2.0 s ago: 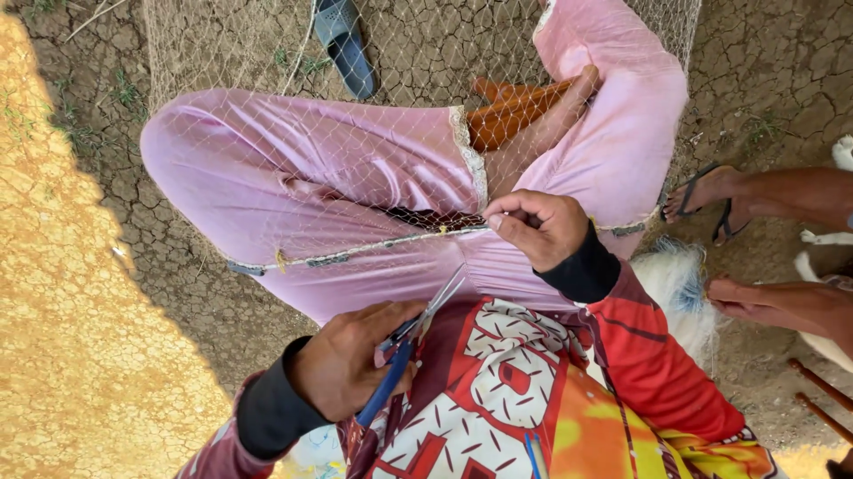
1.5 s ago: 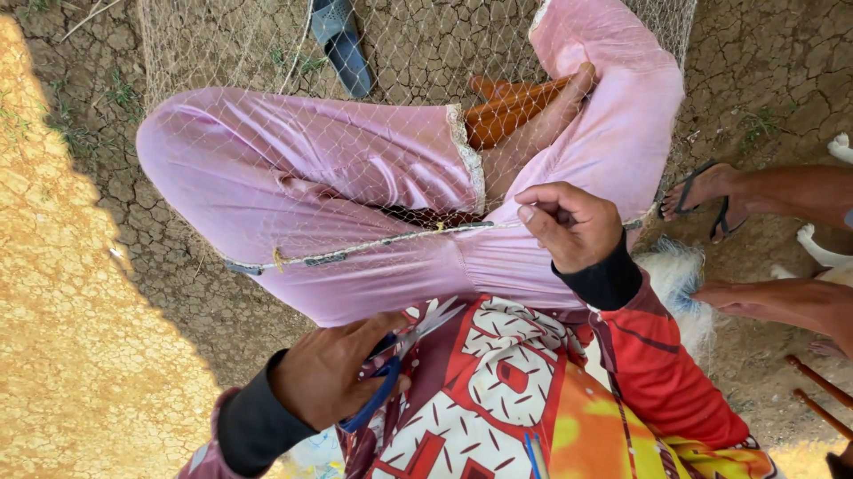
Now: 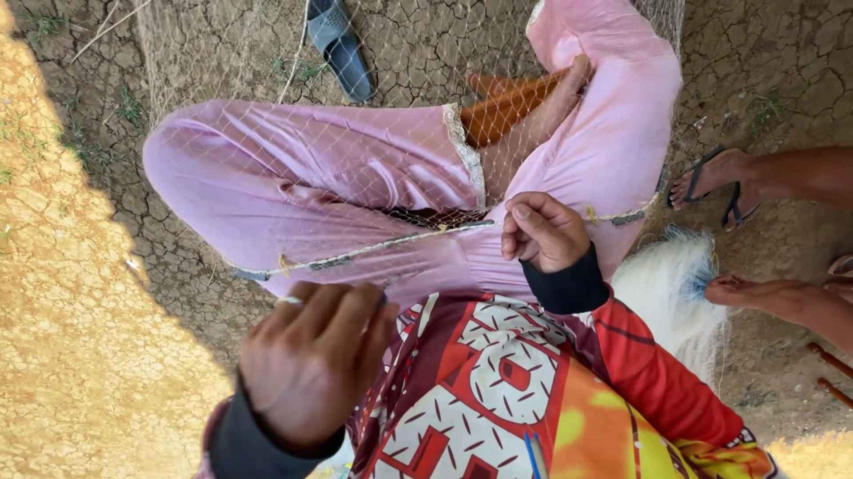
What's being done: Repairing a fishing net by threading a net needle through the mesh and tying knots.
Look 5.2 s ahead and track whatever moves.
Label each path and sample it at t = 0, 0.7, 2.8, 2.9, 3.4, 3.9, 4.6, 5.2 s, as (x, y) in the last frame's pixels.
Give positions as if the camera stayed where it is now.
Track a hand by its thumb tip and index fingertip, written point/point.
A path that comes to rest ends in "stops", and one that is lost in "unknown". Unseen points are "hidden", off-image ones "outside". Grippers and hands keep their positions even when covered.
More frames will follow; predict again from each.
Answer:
blue net needle: (533, 456) (533, 456) hidden (546, 382) (460, 267) (460, 314) (511, 216) (714, 405)
fishing net with weighted rope: (413, 160) (424, 163) (443, 86) (457, 92) (476, 114) (472, 129) (470, 125) (449, 140)
left hand: (384, 300)/(368, 298) (338, 312)/(346, 317) (540, 405)/(542, 398) (548, 397)/(556, 388) (461, 298)/(483, 267) (485, 351)/(502, 327) (501, 223)/(507, 217) (710, 379)/(733, 378)
right hand: (523, 213)/(512, 207) (518, 204)/(508, 199) (482, 220)/(473, 221) (503, 228)/(496, 223) (488, 267)/(482, 262) (494, 202)/(482, 194) (501, 226)/(498, 220) (533, 263)/(534, 254)

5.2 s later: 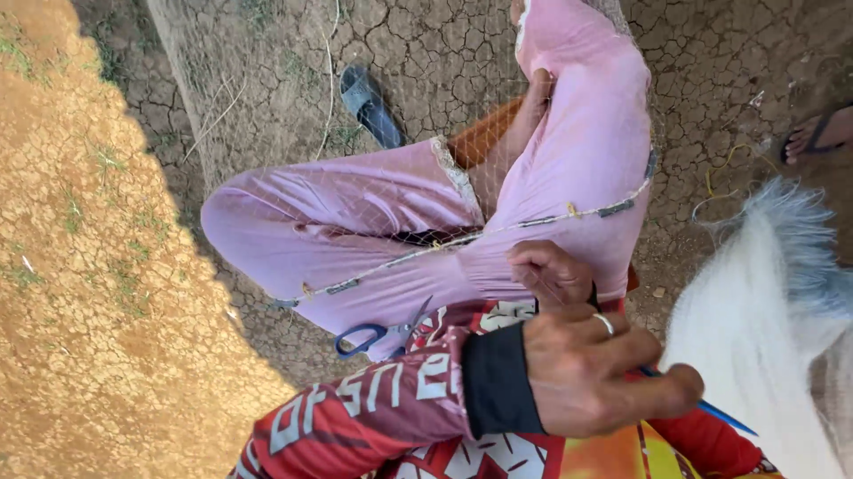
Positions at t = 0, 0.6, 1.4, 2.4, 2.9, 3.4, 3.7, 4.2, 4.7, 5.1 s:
blue net needle: (693, 402) (557, 349) (429, 300) (458, 328) (504, 322) (552, 317) (580, 313) (500, 256) (481, 266) (468, 269)
fishing net with weighted rope: (413, 173) (395, 191) (391, 187) (399, 189) (402, 193) (404, 190) (396, 187) (400, 172) (398, 180) (400, 183)
left hand: (660, 371)/(679, 366) outside (439, 306)/(436, 288) (456, 342)/(461, 315) (501, 345)/(511, 337) (508, 346)/(513, 345) (563, 319)/(560, 315) (485, 271)/(478, 254) (469, 282)/(462, 268) (465, 282)/(457, 274)
right hand: (519, 273)/(516, 264) (511, 286)/(513, 260) (523, 277)/(517, 283) (492, 259)/(488, 253) (517, 266)/(506, 266) (522, 271)/(512, 265) (520, 279)/(516, 255) (513, 257)/(503, 250) (513, 258)/(506, 252) (516, 260)/(505, 257)

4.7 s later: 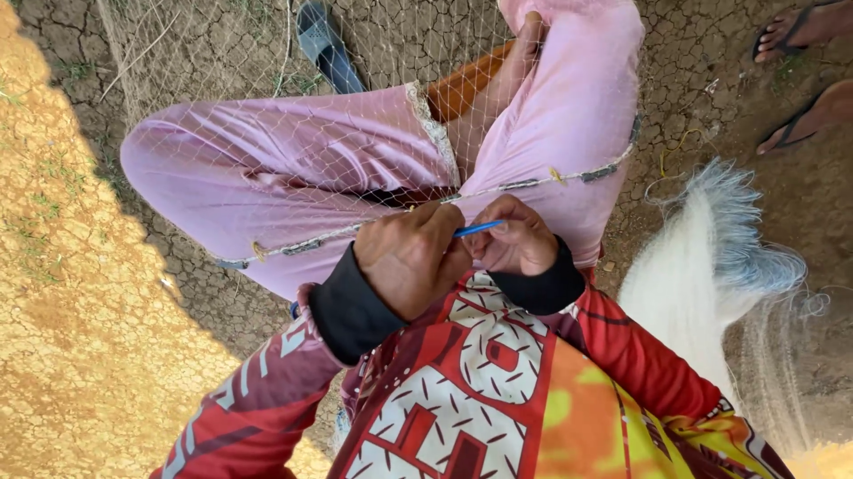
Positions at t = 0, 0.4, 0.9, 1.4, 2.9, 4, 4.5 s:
blue net needle: (472, 229) (459, 231) (528, 353) (514, 351) (457, 234) (509, 258) (423, 337)
fishing net with weighted rope: (380, 133) (384, 136) (390, 138) (391, 139) (392, 132) stops
left hand: (459, 245)/(451, 230) (455, 244)/(447, 235) (504, 344)/(518, 322) (492, 334)/(493, 331) (446, 231)/(439, 228) (493, 260)/(493, 252) (426, 347)/(442, 322)
right hand: (497, 226)/(490, 220) (501, 229)/(490, 224) (495, 257)/(490, 246) (497, 271)/(498, 262) (488, 235)/(479, 246) (434, 240)/(437, 227) (449, 247)/(449, 256)

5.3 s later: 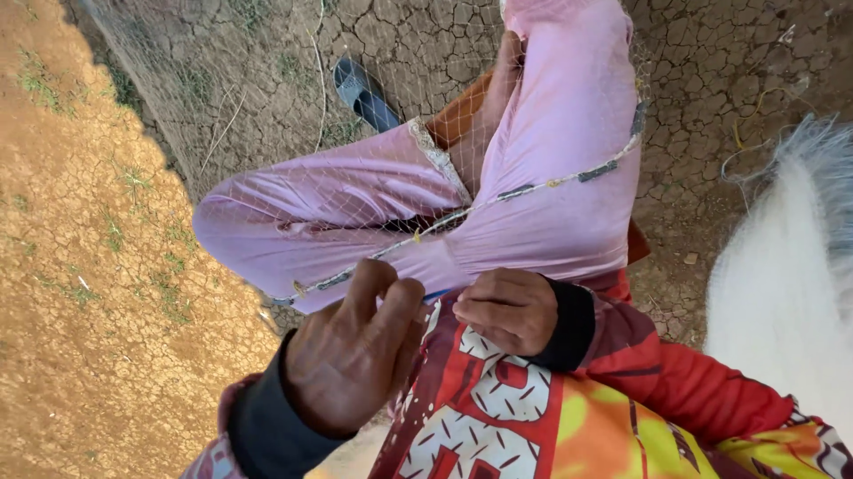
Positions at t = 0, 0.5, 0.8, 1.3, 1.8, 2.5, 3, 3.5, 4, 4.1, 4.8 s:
blue net needle: (432, 295) hidden hidden hidden (674, 343) (445, 279) (457, 263) (548, 420) (451, 326) (504, 354) (574, 363)
fishing net with weighted rope: (400, 153) (453, 157) (456, 155) (463, 154) (407, 167) (392, 168) (384, 168) (378, 176) (382, 183) (384, 185) (373, 183)
left hand: (418, 320)/(417, 295) (451, 259)/(439, 260) (436, 266)/(434, 257) (455, 258)/(453, 249) (624, 324)/(658, 317) (456, 293)/(461, 262) (439, 269)/(447, 264) (535, 379)/(537, 374) (452, 355)/(465, 349) (486, 367)/(491, 360) (545, 370)/(549, 358)
right hand: (464, 318)/(458, 309) (454, 314)/(462, 315) (449, 308)/(453, 309) (455, 311)/(458, 315) (481, 291)/(478, 279) (531, 249)/(525, 253) (523, 247)/(522, 255) (505, 254)/(499, 257) (506, 271)/(493, 269) (511, 269)/(497, 268) (509, 296)/(512, 271)

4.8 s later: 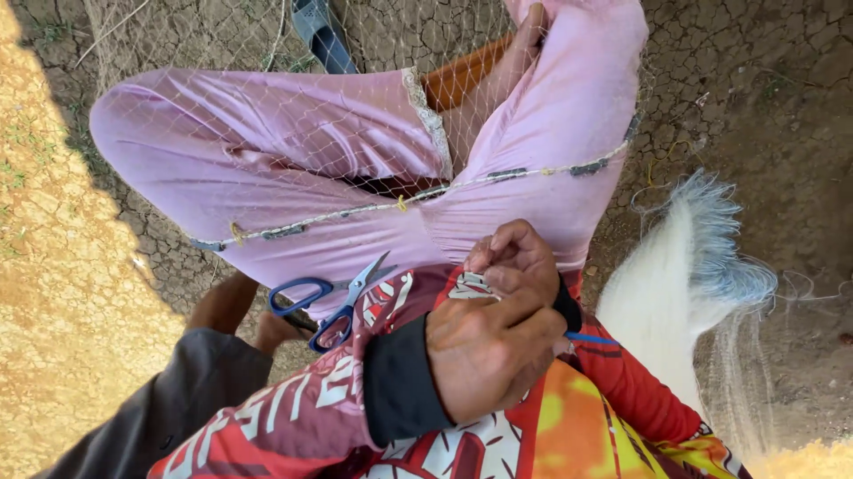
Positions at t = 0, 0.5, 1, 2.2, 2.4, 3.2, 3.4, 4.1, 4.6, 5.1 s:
blue net needle: (581, 338) (473, 245) (473, 231) (387, 272) (424, 314) (377, 262) (396, 260) (408, 220) (395, 205) (407, 217)
fishing net with weighted rope: (373, 126) (383, 117) (387, 118) (393, 114) (391, 114) (382, 115) (392, 114) (395, 113) (395, 110) (387, 108)
left hand: (550, 343)/(557, 331) (481, 246)/(498, 209) (456, 231)/(472, 205) (403, 286)/(405, 247) (413, 320)/(438, 294) (407, 270)/(418, 269) (426, 265)/(435, 268) (454, 233)/(453, 233) (440, 220)/(439, 217) (444, 222)/(443, 222)
right hand: (492, 274)/(500, 249) (504, 246)/(511, 208) (494, 242)/(505, 204) (467, 236)/(480, 189) (476, 250)/(496, 217) (466, 229)/(477, 222) (468, 226)/(469, 221) (473, 223)/(478, 206) (469, 218)/(475, 205) (464, 206)/(457, 193)

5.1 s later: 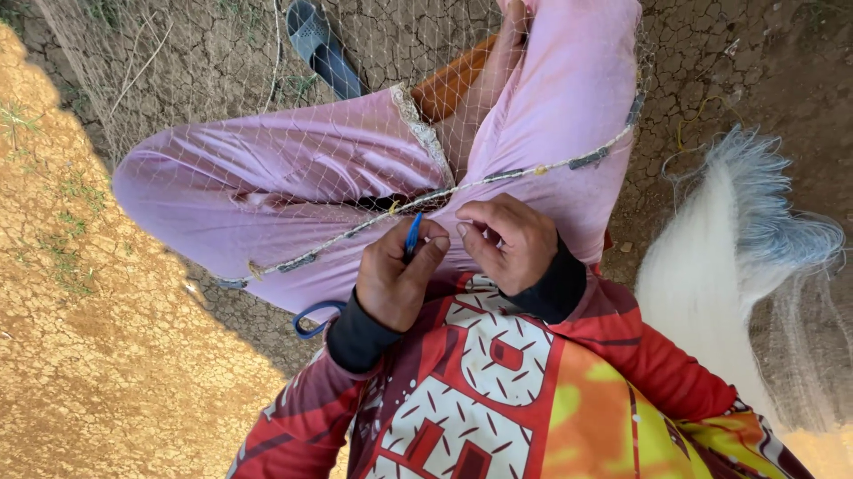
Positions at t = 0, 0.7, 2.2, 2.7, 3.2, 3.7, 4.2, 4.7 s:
blue-handled scissors: (317, 318) (317, 318) (380, 359) (453, 292) (462, 277) (472, 265) (453, 291) (403, 324)
blue net needle: (413, 236) hidden (532, 443) stops
fishing net with weighted rope: (373, 137) (370, 137) (358, 137) (357, 140) (354, 140) (355, 139) (361, 139) (363, 143)
left hand: (448, 242)/(447, 241) (513, 427)/(532, 418) (397, 398)/(390, 334) (444, 314)/(455, 257) (463, 298)/(469, 243) (465, 294)/(471, 239) (433, 317)/(446, 250) (390, 344)/(402, 281)
right hand: (465, 223)/(456, 211) (501, 230)/(495, 225) (500, 226)/(495, 221) (508, 226)/(502, 219) (499, 220)/(498, 222) (499, 221)/(498, 222) (499, 214)/(500, 193) (473, 231)/(482, 190)

